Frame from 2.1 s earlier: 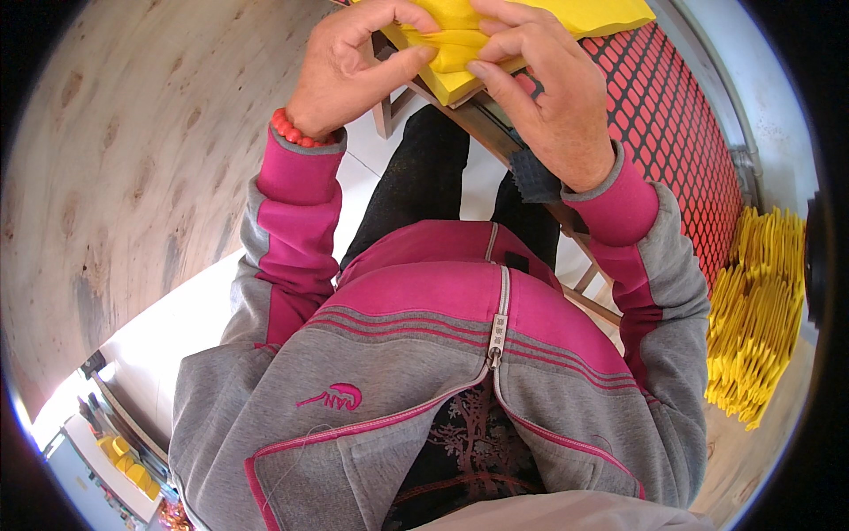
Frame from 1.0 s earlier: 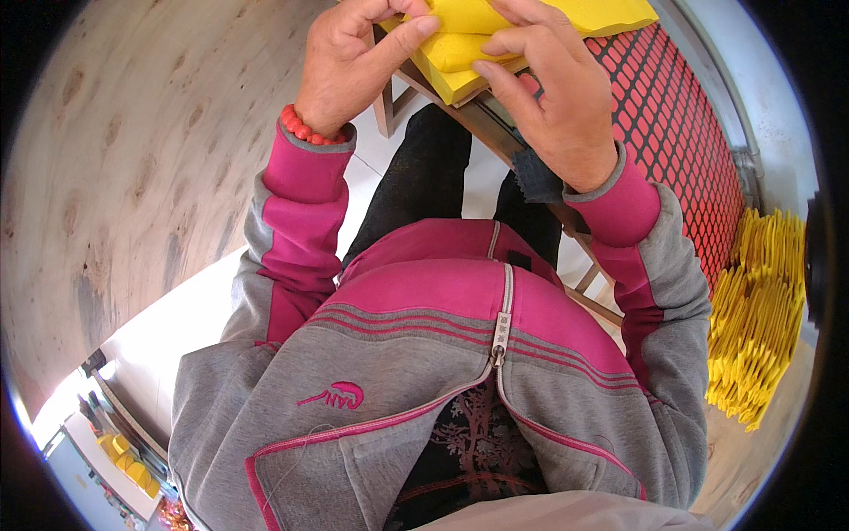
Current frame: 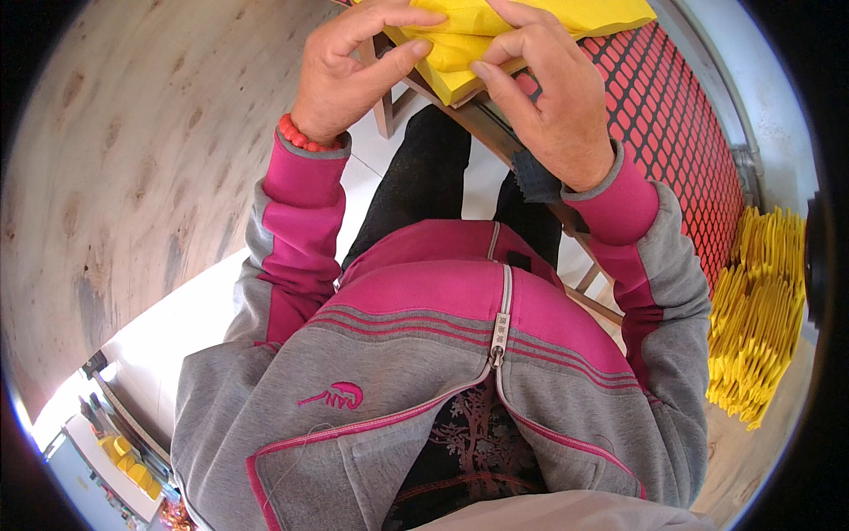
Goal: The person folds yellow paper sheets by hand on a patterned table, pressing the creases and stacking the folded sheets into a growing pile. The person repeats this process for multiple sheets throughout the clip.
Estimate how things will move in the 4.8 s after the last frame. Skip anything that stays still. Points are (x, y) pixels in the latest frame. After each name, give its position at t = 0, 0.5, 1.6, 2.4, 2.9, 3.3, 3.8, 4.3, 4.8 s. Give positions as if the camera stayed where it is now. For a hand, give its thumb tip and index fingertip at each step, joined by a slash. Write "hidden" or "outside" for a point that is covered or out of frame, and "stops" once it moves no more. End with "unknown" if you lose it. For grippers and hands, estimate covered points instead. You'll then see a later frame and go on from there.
bunch of yellow paper sheets: (467, 11) (457, 7) (466, 46) (499, 6) outside outside (477, 1) outside outside
left hand: (419, 49)/(432, 30) (432, 49)/outside (433, 29)/(430, 1) (403, 25)/(429, 19) (405, 44)/(437, 34) (418, 35)/(417, 26) (412, 36)/(414, 26) (437, 41)/(426, 6) (421, 43)/(454, 18)
right hand: (486, 70)/(501, 54) (489, 64)/(505, 52) (544, 192)/(548, 182) (529, 127)/(532, 106) (484, 67)/(490, 50) (491, 62)/(499, 40) (490, 63)/(502, 51) (540, 31)/(555, 3) (606, 68)/(617, 43)

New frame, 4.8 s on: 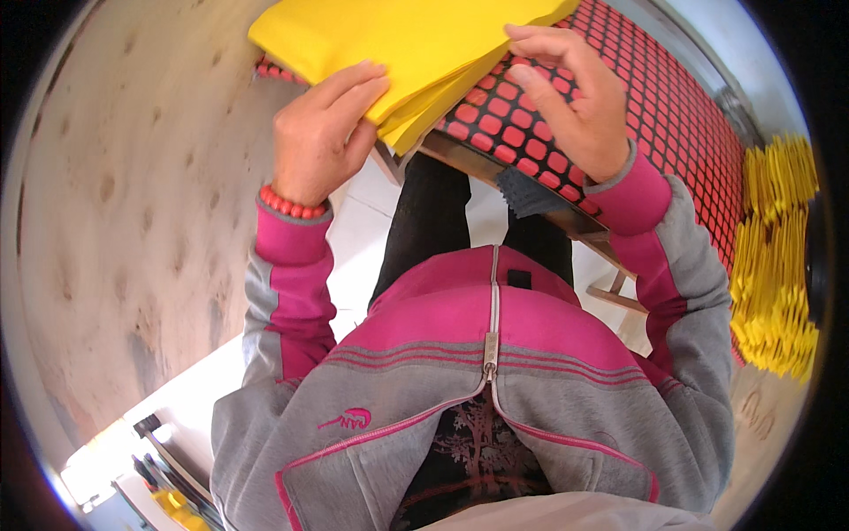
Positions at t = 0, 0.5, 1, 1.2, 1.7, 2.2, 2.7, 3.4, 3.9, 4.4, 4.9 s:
bunch of yellow paper sheets: (398, 29) (439, 5) outside outside (573, 59) (648, 139) (630, 149) (633, 152) (637, 153) (642, 149) (646, 151)
left hand: (366, 109)/(381, 81) (367, 101)/(384, 66) (325, 42)/(345, 23) (315, 27)/outside (612, 172)/(628, 167) (685, 252)/(681, 233) (636, 126)/(634, 77) (637, 139)/(636, 86) (640, 148)/(644, 99) (640, 145)/(640, 98) (638, 143)/(638, 96)
right hand: (517, 73)/(518, 45) (511, 83)/(510, 57) (508, 65)/(505, 51) (518, 11)/(494, 23) (635, 53)/(622, 45) (685, 123)/(679, 114) (693, 106)/(689, 112) (692, 113)/(693, 115) (690, 129)/(691, 125) (705, 144)/(707, 137) (710, 124)/(703, 127)

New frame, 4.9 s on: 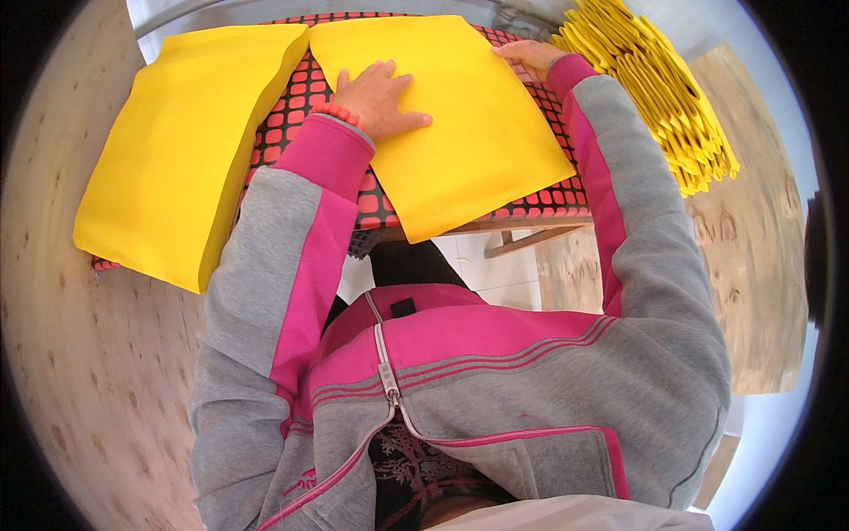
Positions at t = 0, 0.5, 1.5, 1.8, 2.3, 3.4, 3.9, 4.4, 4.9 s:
bunch of yellow paper sheets: (440, 119) (443, 118) (459, 108) (457, 110) (452, 81) (457, 143) (454, 128) (450, 121) (449, 116)
left hand: (422, 122)/(403, 79) (418, 115)/(398, 75) (414, 105)/(389, 78) (414, 104)/(390, 80) (405, 100)/(384, 71) (419, 192)/(417, 198) (336, 192)/(352, 176) (309, 129)/(310, 130) (313, 112)/(305, 113)
right hand: (491, 51)/(487, 57) (482, 44)/(481, 49) (512, 67)/(517, 78) (507, 52)/(503, 66) (500, 50)/(497, 58) (499, 257)/(499, 227) (556, 189)/(551, 174) (563, 143)/(552, 131) (549, 132)/(557, 137)

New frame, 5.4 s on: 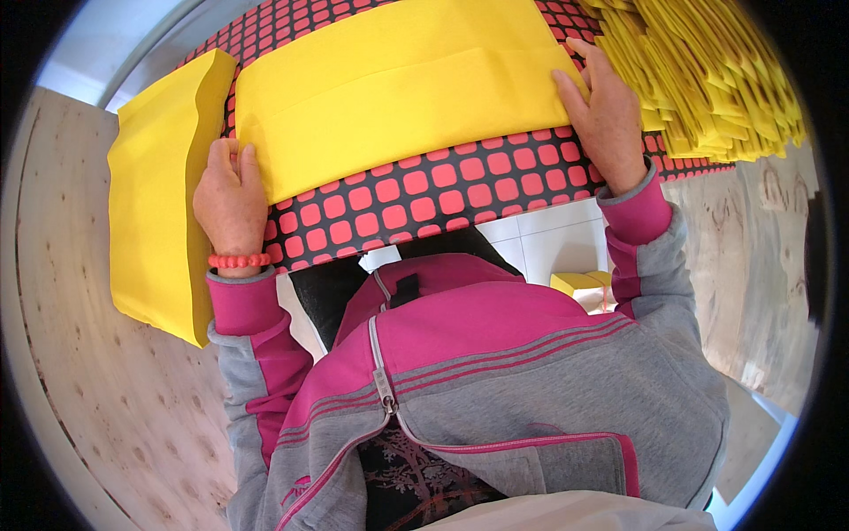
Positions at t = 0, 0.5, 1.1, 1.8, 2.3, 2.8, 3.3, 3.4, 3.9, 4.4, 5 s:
bunch of yellow paper sheets: (401, 86) (399, 88) (382, 93) (394, 98) (401, 94) (407, 95) (387, 95) (385, 92) (385, 78) (426, 140) (404, 217)
left hand: (248, 147)/(238, 150) (271, 144)/(251, 114) (453, 176)/(421, 104) (423, 184)/(402, 114) (310, 200)/(265, 151) (400, 206)/(376, 136) (339, 199)/(301, 148) (377, 179)/(359, 118) (355, 133)/(390, 97) (377, 228)/(408, 211) (334, 289)/(357, 241)
right hand: (559, 74)/(568, 45) (558, 76)/(567, 44) (563, 74)/(572, 46) (424, 196)/(445, 120) (542, 153)/(582, 103) (465, 187)/(478, 125) (536, 155)/(560, 100) (507, 158)/(518, 99) (562, 115)/(547, 90) (499, 256)/(499, 245) (548, 196)/(547, 125)

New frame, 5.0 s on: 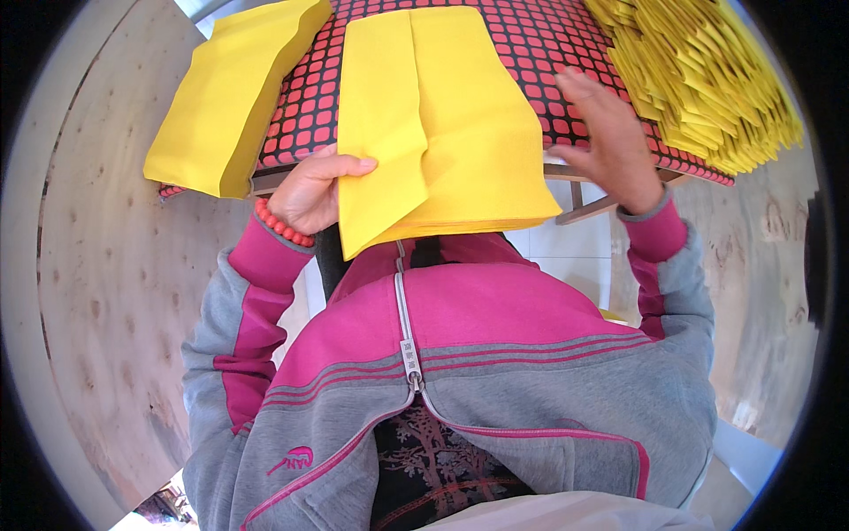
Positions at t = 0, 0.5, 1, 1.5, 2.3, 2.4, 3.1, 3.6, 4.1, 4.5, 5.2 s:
bunch of yellow paper sheets: (438, 122) (454, 94) (456, 84) (438, 82) (423, 69) (422, 70) (414, 71) (422, 68) (429, 71) (434, 62) (436, 67)
left hand: (366, 161)/(394, 140) (381, 74)/(400, 62) (388, 128)/(386, 96) (345, 155)/(358, 131) (295, 112)/(296, 106) (295, 113)/(294, 111) (298, 107)/(292, 106) (315, 95)/(308, 73) (452, 119)/(442, 64) stops
right hand: (554, 141)/(553, 76) (463, 145)/(448, 124) (428, 139)/(416, 118) (483, 117)/(478, 103) (551, 64)/(547, 59) (549, 65)/(547, 57) (555, 56)/(552, 50) (551, 59)/(554, 43) (548, 60)/(552, 41) (517, 70)/(523, 36) (520, 102)/(542, 84)

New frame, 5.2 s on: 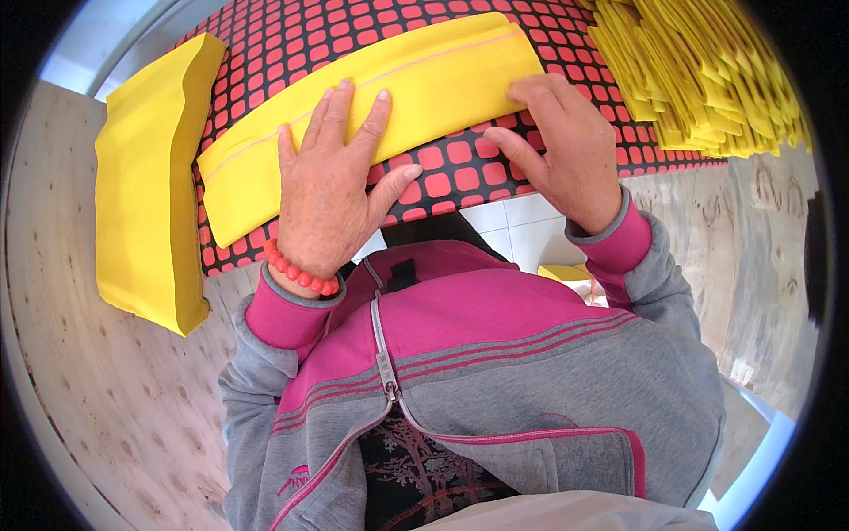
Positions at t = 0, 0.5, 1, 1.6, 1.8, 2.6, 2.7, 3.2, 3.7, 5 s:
bunch of yellow paper sheets: (369, 106) (371, 109) (364, 110) (353, 118) (345, 124) (339, 130) (341, 129) (341, 128) (345, 124) (349, 120)
left hand: (408, 170)/(383, 98) (399, 160)/(373, 93) (400, 164)/(379, 100) (409, 175)/(392, 107) (404, 176)/(374, 114) (308, 242)/(276, 215) (306, 242)/(274, 208) (306, 248)/(268, 206) (344, 110)/(307, 64) (353, 130)/(303, 79)
right hand: (489, 135)/(516, 105) (415, 172)/(427, 117) (479, 141)/(503, 105) (462, 104)/(453, 57) (425, 101)/(413, 54) (423, 125)/(416, 54) (427, 121)/(417, 52) (426, 108)/(417, 51) (420, 117)/(416, 54) (422, 100)/(443, 66)

